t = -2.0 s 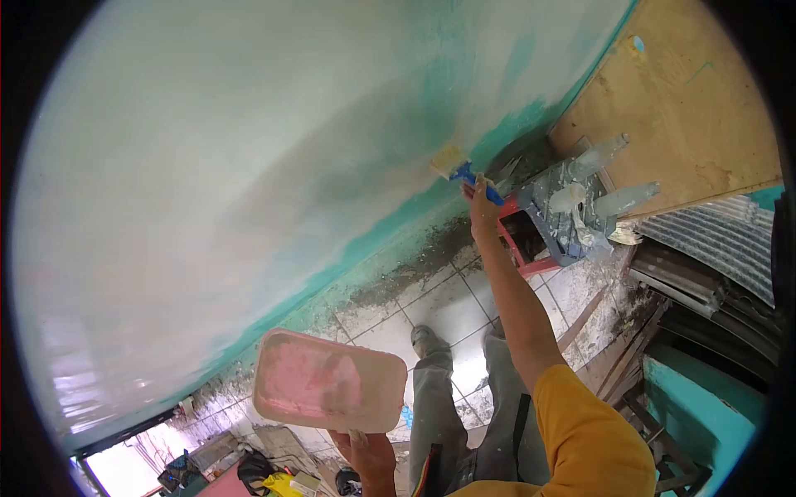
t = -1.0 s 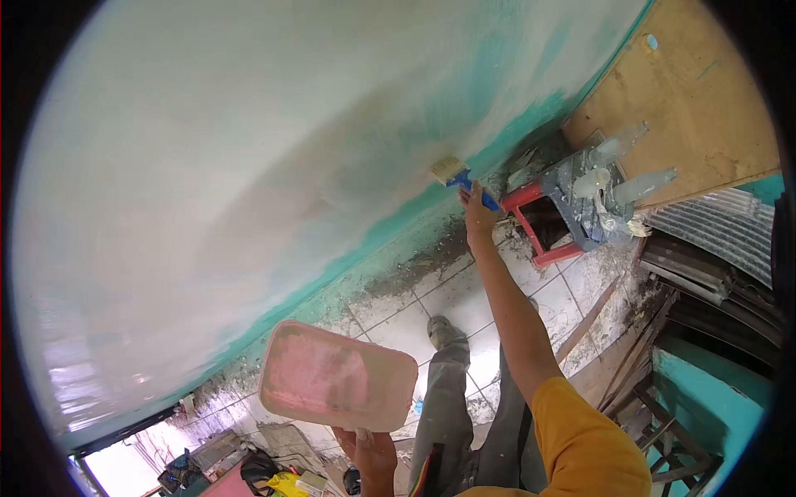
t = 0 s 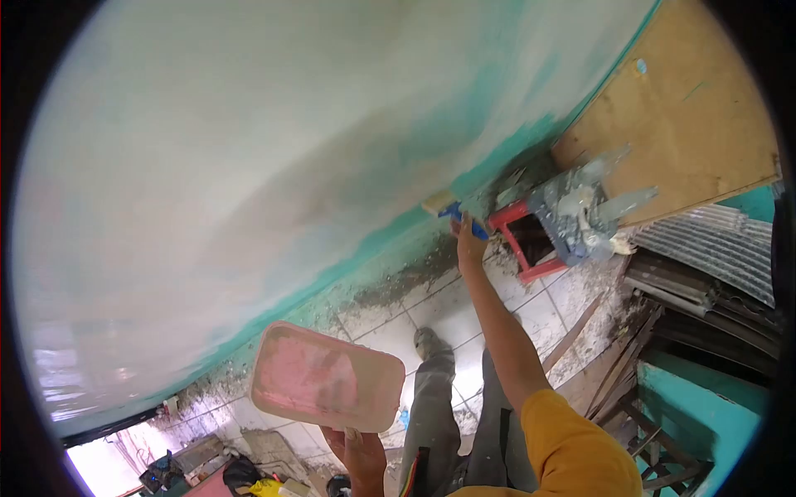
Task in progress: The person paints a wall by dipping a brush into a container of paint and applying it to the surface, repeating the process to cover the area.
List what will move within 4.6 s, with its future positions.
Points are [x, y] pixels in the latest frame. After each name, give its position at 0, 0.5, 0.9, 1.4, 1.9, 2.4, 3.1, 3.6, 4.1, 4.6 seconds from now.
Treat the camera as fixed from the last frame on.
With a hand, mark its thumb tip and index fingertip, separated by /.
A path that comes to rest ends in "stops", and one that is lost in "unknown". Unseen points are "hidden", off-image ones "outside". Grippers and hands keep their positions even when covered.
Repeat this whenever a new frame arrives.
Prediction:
blue-handled paintbrush: [453, 211] [691, 310] hidden hidden [752, 238] hidden hidden [515, 119] outside [488, 175]
pink plastic paint container: [328, 379] [449, 402] [712, 396] [715, 371] [703, 387] [334, 345] [218, 178] [281, 253] [327, 263] [378, 284]
left hand: [355, 419]/[326, 396] [509, 486]/[414, 415] [707, 464]/[652, 422] [712, 437]/[664, 408] [705, 456]/[642, 416] outside/[316, 380] [251, 397]/[227, 256] [311, 383]/[272, 298] [353, 347]/[320, 296] [420, 322]/[391, 301]
right hand: [470, 213]/[464, 212] [720, 292]/[704, 308] unknown

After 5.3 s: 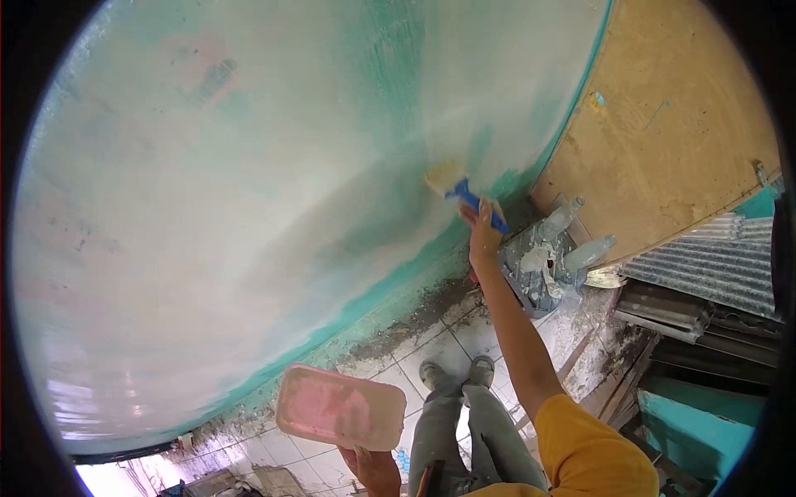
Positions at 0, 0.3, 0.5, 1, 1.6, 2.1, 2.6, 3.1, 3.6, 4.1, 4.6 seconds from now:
blue-handled paintbrush: [461, 190] [461, 163] [475, 0] [488, 95] hidden hidden hidden hidden [389, 82] hidden [424, 240]
pink plastic paint container: [340, 409] [316, 420] [286, 426] [218, 427] [209, 414] [221, 421] [230, 426] [225, 417] [221, 414] [226, 422] [241, 408]
left hand: [376, 435]/[358, 415] [334, 451]/[321, 425] [306, 462]/[297, 432] [238, 477]/[232, 438] [228, 462]/[228, 431] [244, 466]/[238, 441] [252, 470]/[243, 441] [246, 465]/[238, 434] [239, 464]/[236, 431] [245, 469]/[242, 439] [257, 453]/[252, 423]
right hand: [485, 201]/[476, 197] [483, 165]/[475, 164] [539, 13]/[516, 13] [526, 99]/[508, 97] unknown

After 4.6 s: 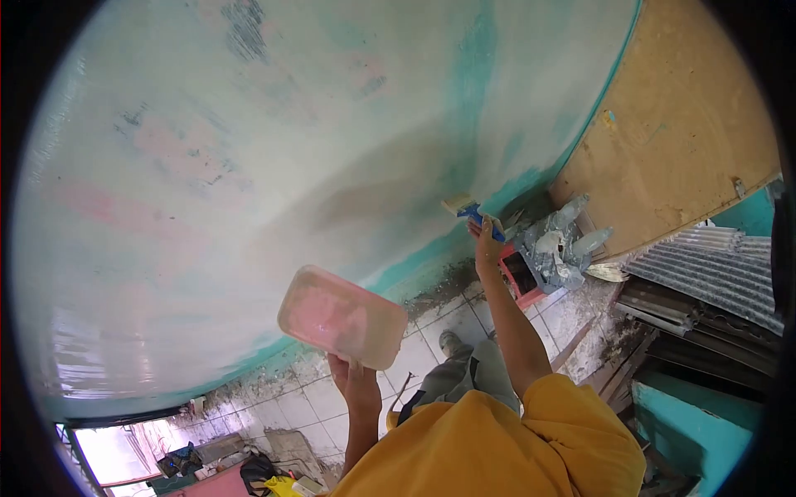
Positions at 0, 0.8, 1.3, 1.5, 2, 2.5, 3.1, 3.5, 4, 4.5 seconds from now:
blue-handled paintbrush: [471, 212] [589, 255] [616, 241] [602, 234] [541, 161] [517, 184] [522, 177] [531, 154] [516, 189] [546, 131]
pink plastic paint container: [342, 318] [511, 237] [524, 241] [502, 246] [430, 274] [442, 293] [442, 318] [450, 326] [446, 332] [451, 326]
left hand: [354, 352]/[344, 335] [555, 294]/[507, 266] [550, 280]/[522, 265] [527, 282]/[502, 269] [448, 300]/[428, 291] [459, 314]/[441, 304] [467, 337]/[442, 328] [476, 345]/[449, 337] stops
right hand: [488, 215]/[480, 214] [605, 241]/[604, 256] [636, 219]/[627, 231] [624, 218]/[616, 228] [560, 175]/[551, 170] [529, 187]/[523, 187] [535, 188]/[529, 184] [541, 157]/[536, 155] [528, 195]/[522, 192] [563, 146]/[556, 140]

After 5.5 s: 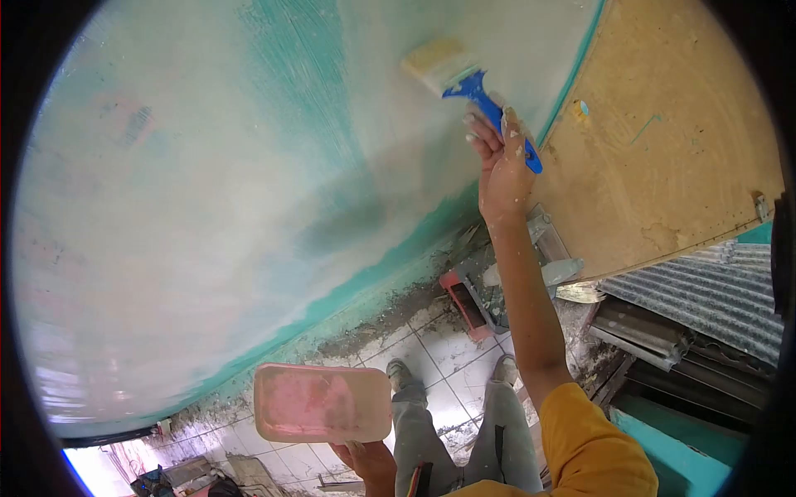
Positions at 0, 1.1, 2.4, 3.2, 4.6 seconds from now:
blue-handled paintbrush: [470, 87] [475, 81] [468, 100] [642, 425] [681, 274]
pink plastic paint container: [322, 404] [317, 412] [214, 397] [493, 387] [454, 350]
left hand: [348, 438]/[328, 412] [344, 450]/[323, 421] [243, 468]/[224, 417] [538, 465]/[465, 414] [526, 444]/[443, 387]
right hand: [507, 119]/[489, 109] [515, 110]/[497, 101] [503, 114]/[489, 111] [671, 415]/[666, 421] [720, 268]/[700, 273]

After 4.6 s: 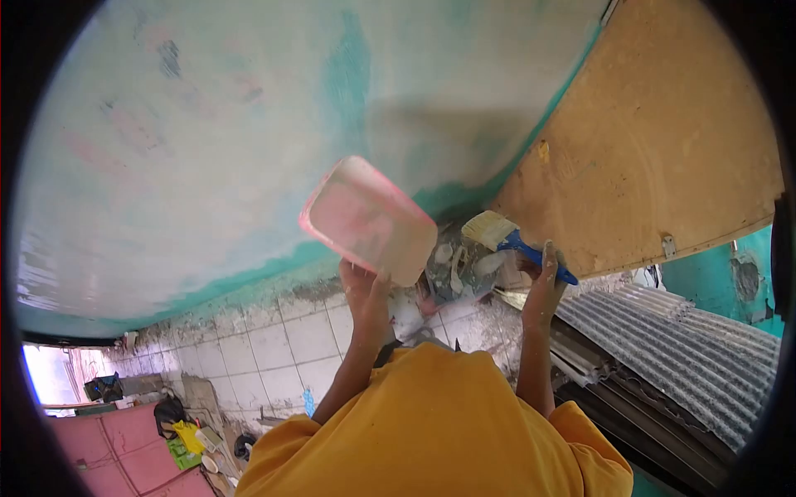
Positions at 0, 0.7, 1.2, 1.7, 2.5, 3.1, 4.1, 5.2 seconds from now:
blue-handled paintbrush: [514, 241] [425, 113] outside [425, 127] [439, 121] [454, 98] [448, 138] [469, 225]
pink plastic paint container: [368, 221] [267, 189] [267, 179] [267, 179] [260, 183] [263, 189] [288, 194] [362, 202]
left hand: [387, 270]/[363, 245] [270, 225]/[260, 211] [264, 211]/[260, 198] [261, 210]/[260, 198] [257, 217]/[252, 202] [261, 223]/[256, 210] [296, 231]/[286, 213] [389, 252]/[361, 223]
right hand: [549, 246]/[535, 247] [443, 125]/[435, 126] [465, 1]/[455, 1] [442, 129]/[435, 129] [456, 125]/[447, 125] [475, 114]/[469, 109] [468, 142]/[460, 144] [504, 204]/[498, 221]

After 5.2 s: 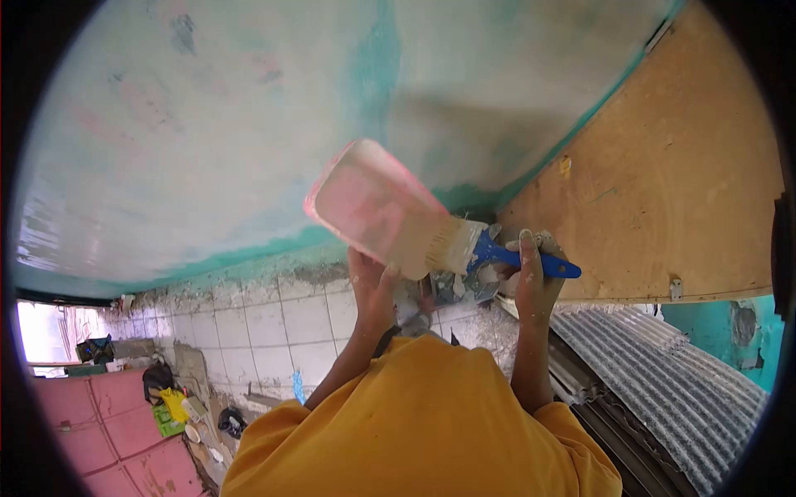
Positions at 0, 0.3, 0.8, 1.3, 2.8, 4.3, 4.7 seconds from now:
blue-handled paintbrush: [486, 250] [522, 163] [498, 110] outside outside [462, 155] [504, 169]
pink plastic paint container: [377, 209] [351, 203] [326, 204] [324, 189] [304, 181] [304, 156] [376, 140]
left hand: [399, 266]/[373, 229] [368, 253]/[346, 223] [340, 247]/[323, 225] [330, 227]/[322, 210] [308, 217]/[300, 202] [300, 191]/[297, 178] [378, 191]/[366, 170]
right hand: [525, 234]/[516, 250] [558, 171]/[542, 170] [514, 120]/[506, 117] outside [600, 4]/outside [481, 163]/[474, 159] [541, 168]/[525, 175]

